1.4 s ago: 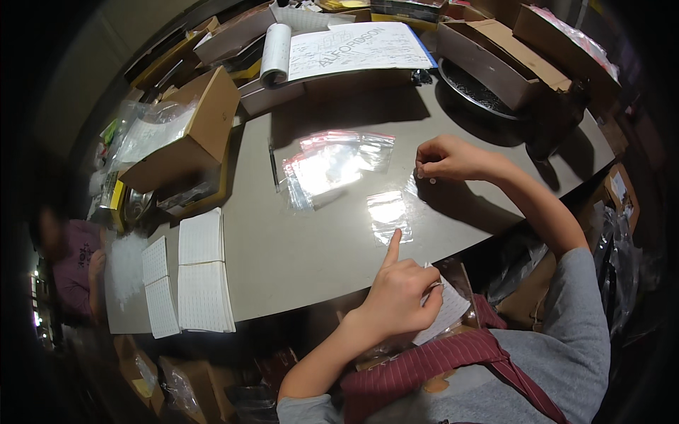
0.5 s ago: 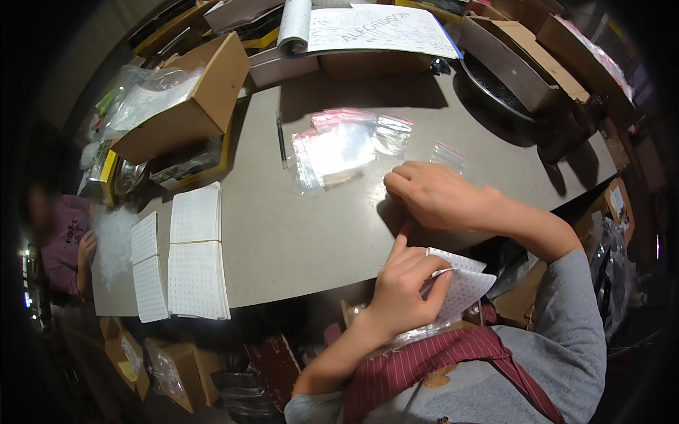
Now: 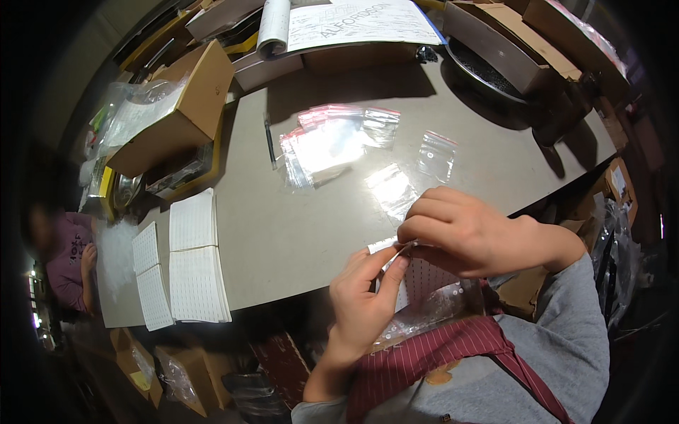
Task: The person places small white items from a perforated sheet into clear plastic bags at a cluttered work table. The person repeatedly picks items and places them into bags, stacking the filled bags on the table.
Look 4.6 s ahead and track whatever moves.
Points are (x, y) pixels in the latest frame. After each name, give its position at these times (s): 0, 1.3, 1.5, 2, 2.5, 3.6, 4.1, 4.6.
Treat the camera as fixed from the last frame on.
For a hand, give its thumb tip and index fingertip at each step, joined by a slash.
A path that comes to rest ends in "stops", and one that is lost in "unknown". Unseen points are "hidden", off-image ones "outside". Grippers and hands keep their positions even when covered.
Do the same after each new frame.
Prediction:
white label sheets: (420, 276) (343, 289) (339, 290) (338, 282) (378, 259) (401, 257) (414, 261) (411, 262)
small clear zip bag: (380, 127) (380, 127) (380, 127) (380, 127) (380, 127) (418, 175) (424, 169) (424, 169)
left hand: (399, 262)/(394, 250) (281, 291)/(295, 275) (272, 290)/(288, 274) (279, 284)/(288, 268) (333, 243)/(340, 233) (371, 247)/(376, 237) (386, 257)/(395, 245) (385, 254)/(392, 243)
right hand: (436, 257)/(414, 237) (409, 193)/(405, 185) (408, 190)/(403, 177) (441, 275)/(424, 271) (423, 206)/(413, 199) (437, 184)/(427, 154) (399, 240)/(397, 226) (401, 237)/(399, 221)

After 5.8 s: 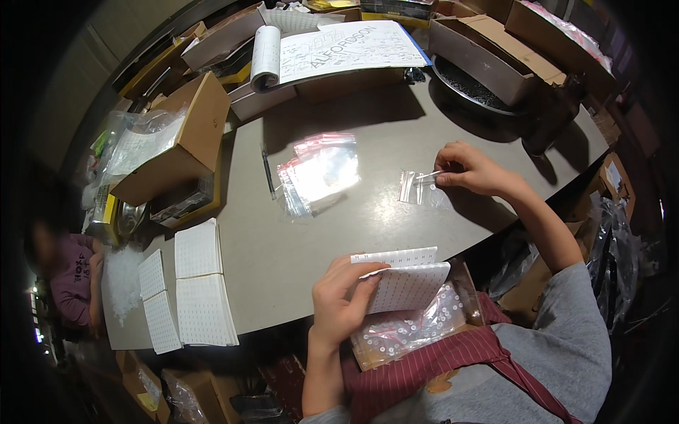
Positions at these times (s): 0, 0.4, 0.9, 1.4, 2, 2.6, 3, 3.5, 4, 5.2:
white label sheets: (404, 281) (403, 284) (405, 279) (401, 287) (400, 304) (403, 289) (403, 293) (403, 288) stops
small clear zip bag: (424, 190) (424, 190) (424, 190) (424, 190) (424, 190) (410, 196) (410, 196) (397, 184) stops
left hand: (371, 279)/(379, 266) (368, 281)/(375, 269) (372, 276)/(374, 267) (368, 261)/(370, 257) (368, 268)/(378, 261) (368, 270)/(379, 261) (371, 277)/(381, 267) (370, 277)/(379, 267) (363, 266)/(373, 258) (370, 271)/(377, 268)
right hand: (439, 185)/(443, 174) (457, 272)/(453, 255) (441, 230)/(434, 219) (426, 256)/(403, 231) (398, 271)/(386, 266) (432, 204)/(437, 201) (432, 190)/(436, 178) (386, 129)/(382, 122) (359, 118)/(356, 110) (374, 249)/(365, 236)

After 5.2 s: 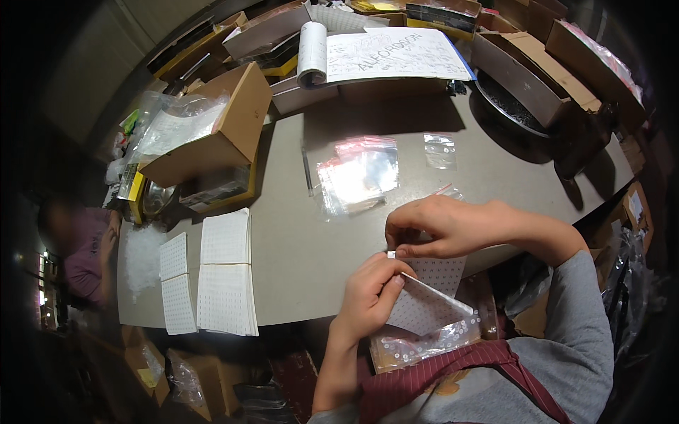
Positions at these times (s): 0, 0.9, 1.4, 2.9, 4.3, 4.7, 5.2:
white label sheets: (429, 295) (427, 296) (426, 292) (391, 298) (403, 269) stops
left hand: (401, 277)/(408, 275) (399, 277)/(405, 274) (398, 275)/(407, 272) (339, 285)/(352, 279) (374, 252)/(372, 252) stops
right hand: (408, 256)/(400, 242) (409, 252)/(400, 239) (434, 146)/(435, 139) (471, 287)/(456, 298) (412, 243)/(409, 235) (416, 237)/(416, 241) (415, 228)/(418, 242)

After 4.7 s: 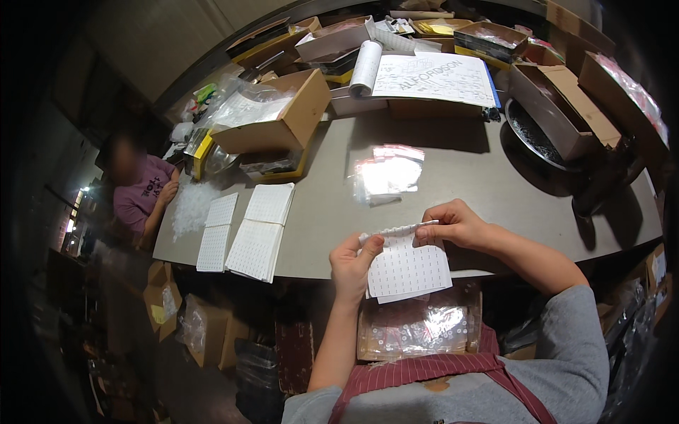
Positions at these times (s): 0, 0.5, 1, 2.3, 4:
white label sheets: (408, 263) (405, 261) (410, 256) (413, 258) (438, 267)
left hand: (378, 234)/(381, 240) (380, 238)/(380, 237) (392, 256)/(395, 248) (392, 253)/(393, 239) (417, 255)/(419, 248)
right hand: (419, 234)/(420, 239) (419, 225)/(423, 240) (422, 244)/(411, 223) (427, 240)/(423, 238) (449, 205)/(439, 158)

